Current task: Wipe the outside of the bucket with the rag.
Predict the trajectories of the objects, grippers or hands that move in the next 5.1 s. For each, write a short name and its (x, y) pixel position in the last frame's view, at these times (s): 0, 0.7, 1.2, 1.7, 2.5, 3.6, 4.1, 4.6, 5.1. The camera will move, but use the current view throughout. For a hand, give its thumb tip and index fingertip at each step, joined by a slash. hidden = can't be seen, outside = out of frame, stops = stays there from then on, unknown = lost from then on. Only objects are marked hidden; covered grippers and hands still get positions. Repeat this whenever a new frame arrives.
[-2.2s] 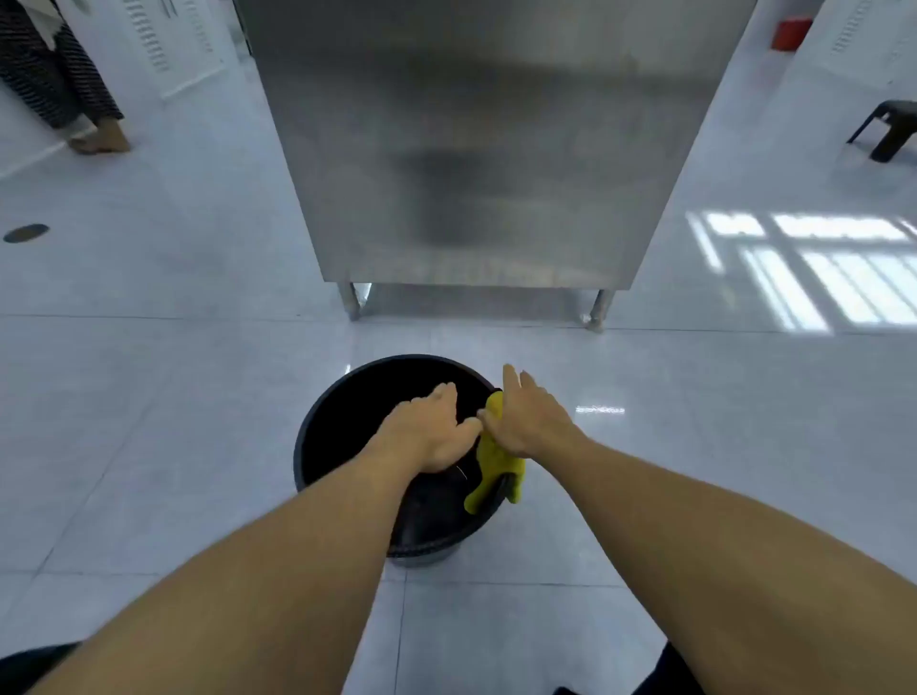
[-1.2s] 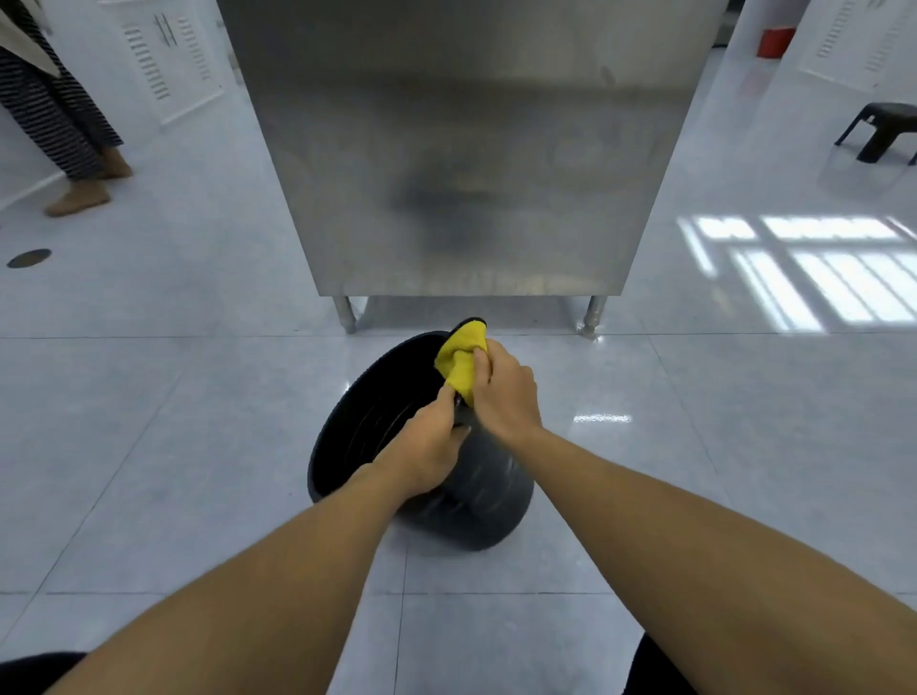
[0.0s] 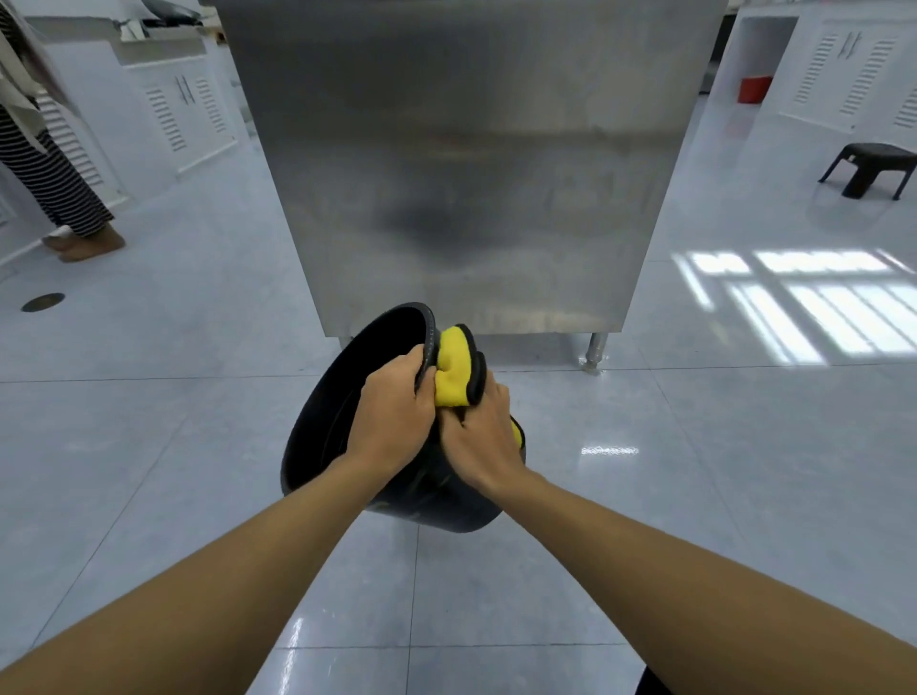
black plastic bucket: (401, 427) (395, 387) (407, 418) (398, 410) (430, 421) (471, 425) (465, 415) (463, 414) (466, 405)
yellow rag with black trim: (460, 373) (509, 437) (472, 368) (472, 362) (540, 460) (596, 424) (557, 384) (495, 389) (561, 432)
left hand: (429, 365)/(429, 382) (432, 341)/(427, 322) (446, 380)/(454, 355) (428, 387)/(443, 336) (434, 349)/(430, 311) (426, 402)/(428, 333) (440, 358)/(452, 339) (458, 357)/(475, 346) (453, 350)/(458, 331)
right hand: (441, 390)/(444, 362) (511, 429)/(503, 432) (448, 383)/(453, 344) (460, 374)/(457, 359) (541, 413)/(528, 432) (590, 379)/(584, 402) (550, 380)/(550, 402) (462, 389)/(458, 372) (567, 396)/(567, 405)

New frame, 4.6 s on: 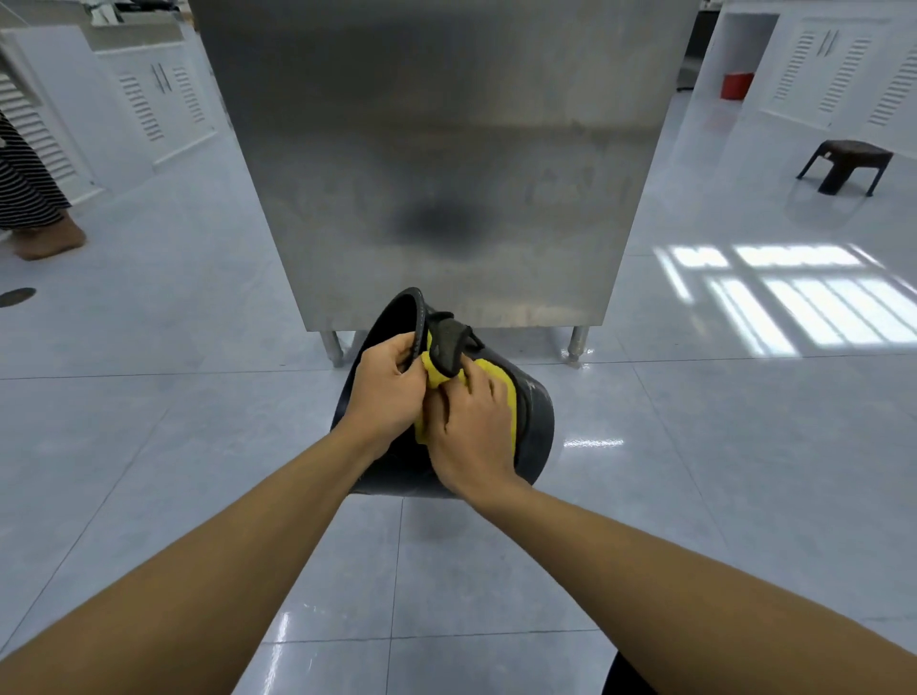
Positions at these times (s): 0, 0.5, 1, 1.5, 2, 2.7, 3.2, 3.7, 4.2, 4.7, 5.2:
black plastic bucket: (437, 407) (441, 398) (453, 404) (456, 406) (438, 396) (439, 401) (441, 405) (454, 419) (466, 406) (447, 405) (467, 408)
yellow rag with black trim: (467, 381) (537, 424) (550, 429) (553, 421) (525, 395) (497, 373) (542, 431) (566, 422) (571, 414) (536, 372) (470, 388)
left hand: (433, 350)/(449, 339) (428, 344)/(434, 324) (445, 380)/(438, 303) (448, 367)/(462, 330) (443, 356)/(441, 335) (412, 343)/(421, 327) (417, 338)/(403, 325) (434, 386)/(430, 320) (441, 365)/(422, 307) (406, 335)/(404, 310) (412, 340)/(407, 316)
right hand: (437, 382)/(435, 365) (544, 388)/(546, 397) (564, 390)/(559, 397) (564, 385)/(555, 398) (528, 376)/(523, 386) (492, 383)/(494, 380) (544, 388)/(554, 387) (564, 384)/(568, 388) (573, 381)/(581, 382) (528, 377)/(538, 359) (407, 423)/(433, 374)

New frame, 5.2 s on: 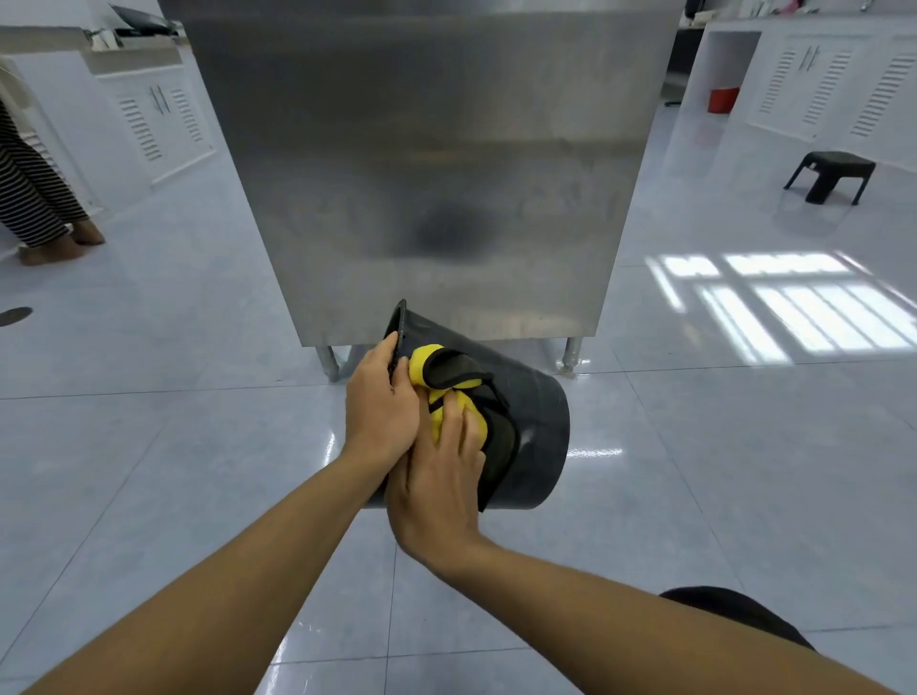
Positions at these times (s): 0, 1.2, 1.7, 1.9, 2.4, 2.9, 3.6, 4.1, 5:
black plastic bucket: (458, 421) (454, 434) (457, 445) (457, 442) (436, 427) (454, 441) (426, 422) (434, 425) (413, 427)
yellow rag with black trim: (461, 401) (547, 453) (550, 455) (550, 449) (534, 401) (456, 400) (519, 449) (519, 443) (491, 397)
left hand: (403, 355)/(399, 331) (431, 387)/(409, 331) (425, 395)/(407, 337) (424, 395)/(406, 335) (401, 354)/(392, 335) (396, 365)/(388, 349) (404, 351)/(395, 341) (412, 384)/(387, 330) (436, 380)/(435, 368)
right hand: (399, 438)/(425, 388) (556, 407)/(574, 406) (559, 404)/(576, 408) (549, 406)/(572, 401) (517, 397)/(536, 381) (398, 432)/(418, 385) (530, 407)/(548, 403) (534, 402)/(556, 400) (470, 401)/(483, 374)

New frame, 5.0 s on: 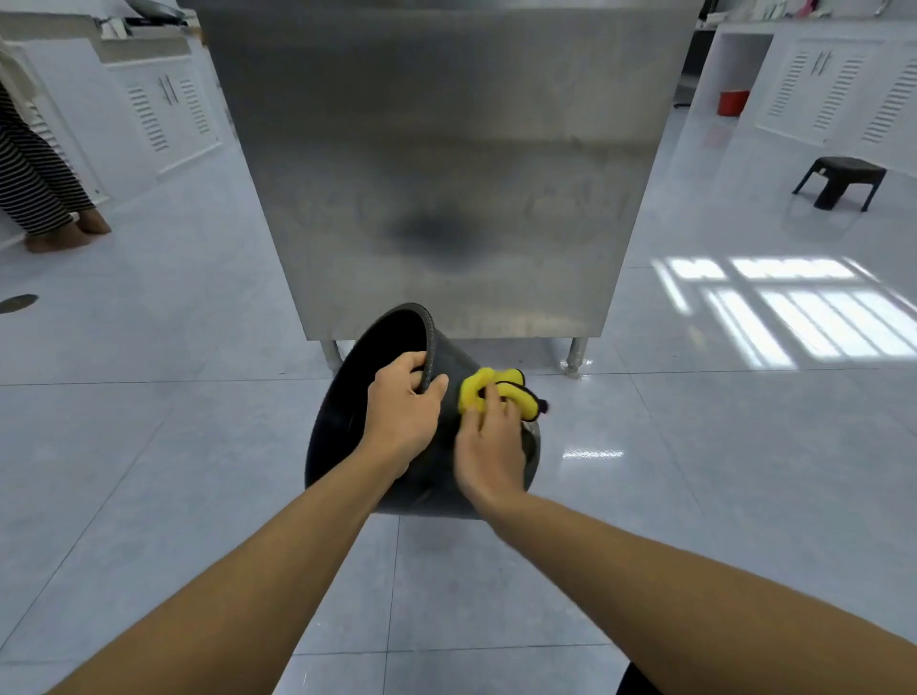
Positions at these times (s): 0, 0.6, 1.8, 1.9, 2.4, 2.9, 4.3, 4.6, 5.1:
black plastic bucket: (420, 423) (427, 411) (444, 428) (447, 426) (451, 436) (418, 429) (435, 450) (443, 449) (446, 445)
yellow rag with black trim: (499, 396) (491, 380) (540, 437) (540, 439) (554, 421) (464, 397) (532, 433) (539, 420) (543, 413)
left hand: (444, 377)/(444, 365) (415, 343)/(407, 367) (419, 364)/(404, 332) (417, 360)/(399, 317) (411, 367)/(394, 326) (422, 355)/(419, 353) (412, 361)/(407, 337) (409, 368)/(412, 360) (415, 377)/(414, 351)
right hand: (478, 399)/(491, 371) (465, 399)/(484, 363) (551, 390)/(571, 393) (553, 392)/(572, 394) (550, 392)/(570, 382) (409, 422)/(429, 375) (547, 400)/(561, 388) (555, 392)/(569, 383) (555, 390)/(568, 379)

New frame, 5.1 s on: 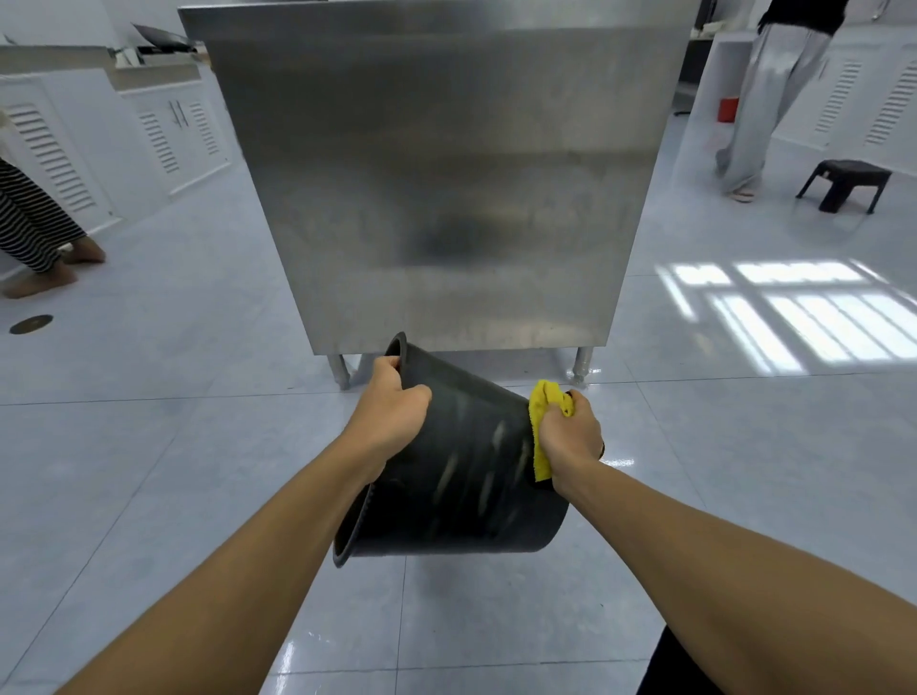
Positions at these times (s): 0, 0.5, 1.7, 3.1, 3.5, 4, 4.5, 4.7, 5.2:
black plastic bucket: (450, 459) (428, 450) (439, 450) (436, 443) (431, 446) (440, 436) (433, 445) (409, 454) (445, 448)
yellow rag with black trim: (547, 424) (465, 396) (537, 435) (468, 379) (538, 406) (546, 421) (542, 410) (485, 409) (468, 399)
left hand: (418, 391)/(417, 366) (427, 372)/(439, 379) (401, 360)/(417, 372) (391, 340)/(401, 372) (389, 338)/(397, 357) (407, 358)/(406, 328) (407, 342)/(410, 337) (407, 352)/(401, 346) (377, 350)/(383, 349)
right hand: (558, 401)/(572, 390) (439, 410)/(446, 368) (546, 404)/(554, 402) (457, 407)/(463, 369) (543, 405)/(551, 400) (546, 397)/(551, 411) (534, 407)/(538, 403) (466, 417)/(472, 412) (451, 407)/(466, 412)

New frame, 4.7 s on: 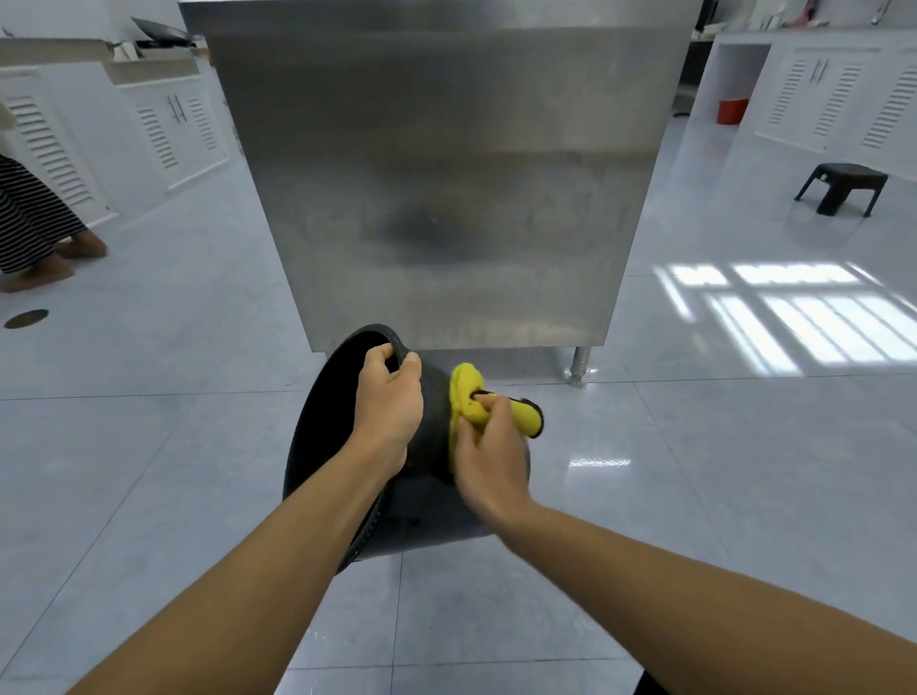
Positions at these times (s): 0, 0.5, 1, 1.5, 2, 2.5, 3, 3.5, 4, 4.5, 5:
black plastic bucket: (408, 451) (444, 446) (424, 440) (430, 429) (414, 459) (423, 448) (443, 472) (454, 471) (424, 479) (394, 473) (374, 428)
yellow rag with black trim: (484, 407) (467, 398) (530, 423) (540, 417) (474, 395) (448, 434) (491, 469) (445, 431) (520, 486) (456, 544) (464, 541)
left hand: (407, 350)/(400, 344) (377, 347)/(383, 347) (380, 337)/(390, 349) (404, 339)/(395, 310) (389, 346)/(392, 378) (357, 340)/(371, 361) (407, 361)/(413, 385) (386, 361)/(411, 372) (363, 359)/(379, 380) (353, 373)/(378, 392) (418, 384)/(416, 389)
right hand: (465, 415)/(472, 410) (451, 405)/(465, 410) (546, 401)/(553, 412) (557, 400)/(566, 412) (468, 392)/(477, 406) (413, 454)/(422, 413) (482, 385)/(479, 361) (414, 435)/(402, 377) (537, 417)/(528, 410) (474, 488)/(456, 500) (435, 493)/(438, 498)

